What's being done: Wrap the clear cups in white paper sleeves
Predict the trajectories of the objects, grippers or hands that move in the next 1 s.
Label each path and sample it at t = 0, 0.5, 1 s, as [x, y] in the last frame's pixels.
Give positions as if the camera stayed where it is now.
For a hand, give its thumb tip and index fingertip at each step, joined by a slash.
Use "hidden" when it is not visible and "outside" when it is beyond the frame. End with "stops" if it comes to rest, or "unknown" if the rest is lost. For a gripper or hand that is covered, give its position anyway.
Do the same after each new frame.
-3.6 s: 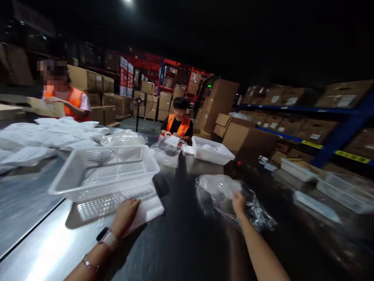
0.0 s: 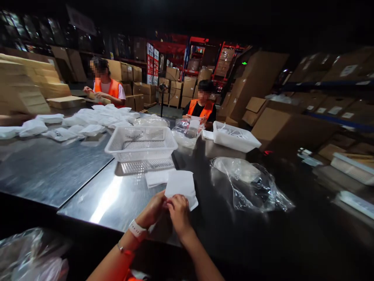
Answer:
white paper sleeve: [181, 188] [181, 193] [182, 197]
right hand: [170, 202]/[166, 202] [252, 234]/[243, 233] [250, 236]/[247, 231]

